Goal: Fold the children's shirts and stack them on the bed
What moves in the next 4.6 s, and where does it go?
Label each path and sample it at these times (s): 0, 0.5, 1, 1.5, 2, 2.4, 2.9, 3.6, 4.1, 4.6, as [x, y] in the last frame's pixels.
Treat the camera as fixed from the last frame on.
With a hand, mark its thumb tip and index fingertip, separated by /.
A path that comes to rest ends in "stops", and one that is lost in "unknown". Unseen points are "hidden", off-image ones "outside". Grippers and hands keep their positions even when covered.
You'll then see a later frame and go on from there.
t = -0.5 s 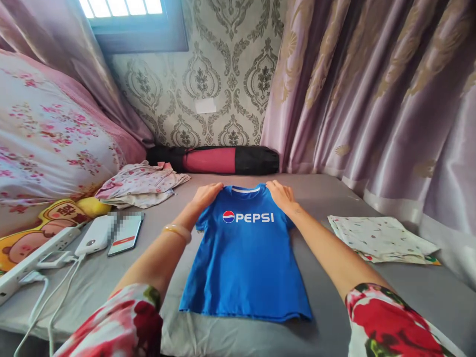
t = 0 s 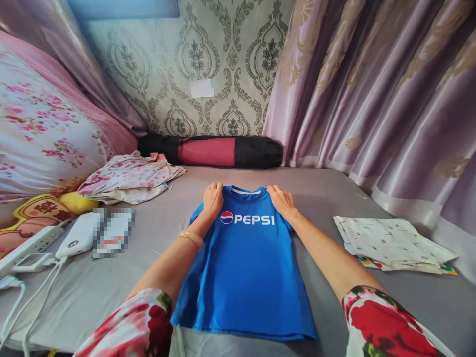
blue Pepsi T-shirt: [245, 248] [242, 230] [243, 233] [241, 231] [239, 230] [239, 229] stops
left hand: [219, 189]/[222, 190] [219, 180]/[220, 180] [227, 183]/[226, 187] [228, 184]/[223, 186] unknown
right hand: [269, 192]/[266, 192] [264, 183]/[261, 183] [257, 183]/[256, 186] [257, 184]/[258, 185] [273, 192]/[278, 195] [273, 189]/[275, 187] [276, 191]/[285, 191] [283, 188]/[283, 192] [289, 194]/[289, 194] [294, 198]/[295, 198]

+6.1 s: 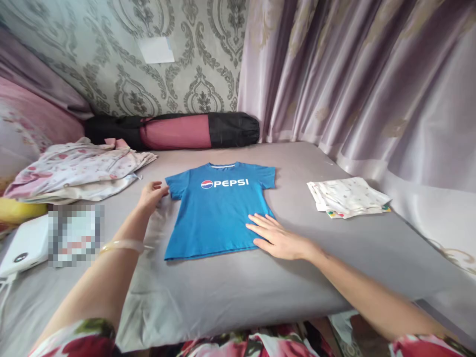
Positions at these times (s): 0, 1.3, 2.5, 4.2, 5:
blue Pepsi T-shirt: [222, 205] [223, 205] [232, 206] [226, 205] [225, 203]
left hand: [170, 186]/[165, 183] [282, 234]/[283, 237] [178, 192]/[174, 195] [175, 255]/[176, 242] [179, 241]/[178, 244]
right hand: [254, 241]/[245, 228] [270, 183]/[264, 185] [175, 257]/[170, 259] [285, 242]/[274, 226] [281, 233]/[274, 232]

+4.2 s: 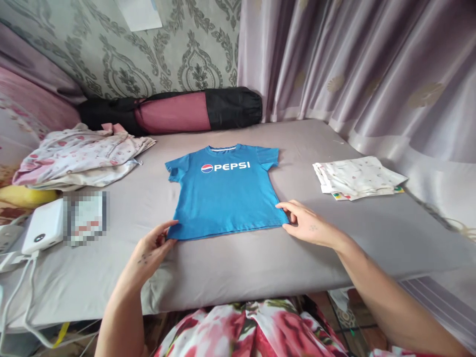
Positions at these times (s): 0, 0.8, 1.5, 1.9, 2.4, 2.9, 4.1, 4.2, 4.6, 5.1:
left hand: [177, 237]/[178, 224] [180, 224]/[181, 226] [168, 237]/[174, 226] [168, 241]/[174, 237] [215, 208]/[217, 200] [204, 210]/[201, 195] [218, 159]/[211, 152] [218, 156]/[210, 151] [220, 153]/[209, 148] [218, 153]/[213, 155]
right hand: [287, 224]/[276, 209] [282, 216]/[276, 214] [294, 222]/[282, 220] [296, 224]/[285, 225] [248, 202]/[244, 192] [258, 205]/[260, 189] [234, 157]/[241, 149] [233, 153]/[242, 146] [231, 152]/[240, 145] [236, 195]/[236, 180]

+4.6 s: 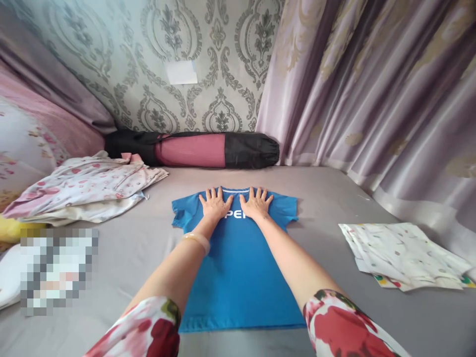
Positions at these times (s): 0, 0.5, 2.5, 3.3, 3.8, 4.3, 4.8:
blue Pepsi T-shirt: [237, 246] [237, 246] [246, 253] [237, 251] [234, 247] [229, 247] [230, 247]
left hand: [232, 196]/[220, 187] [229, 196]/[223, 197] [270, 193]/[270, 193] [249, 206]/[253, 196] [250, 208]/[251, 197] [245, 209]/[253, 196] [244, 211]/[248, 197]
right hand: [243, 195]/[253, 188] [246, 260]/[247, 235] [304, 307]/[298, 297] [284, 330]/[274, 319] [269, 206]/[263, 208] [262, 191]/[257, 192] [261, 192]/[261, 189]

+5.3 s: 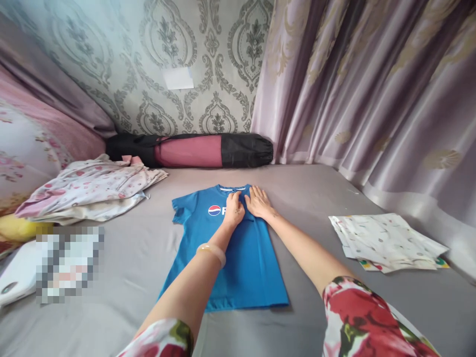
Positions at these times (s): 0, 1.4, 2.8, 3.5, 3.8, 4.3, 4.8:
left hand: [238, 204]/[243, 192] [240, 196]/[230, 186] [224, 219]/[224, 209] stops
right hand: [246, 197]/[250, 188] [259, 214]/[251, 211] [242, 196]/[250, 188] [234, 199]/[244, 191] [235, 198]/[244, 191] [240, 194]/[249, 187] [238, 191]/[244, 184]

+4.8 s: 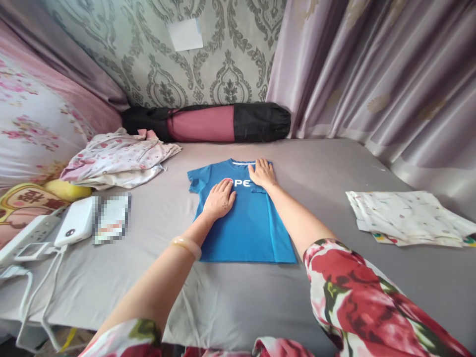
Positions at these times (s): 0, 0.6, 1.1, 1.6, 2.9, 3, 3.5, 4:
left hand: [235, 192]/[235, 182] [235, 192]/[234, 182] [233, 227]/[229, 209] [196, 233]/[193, 230] [214, 236]/[221, 230] [222, 236]/[223, 233] [228, 211]/[226, 199] [236, 217]/[230, 198]
right hand: [252, 164]/[258, 159] [253, 187]/[258, 177] [260, 235]/[258, 214] [204, 179]/[203, 184] [235, 173]/[233, 165] [237, 175]/[235, 166] [234, 167]/[235, 160] [217, 170]/[223, 161]

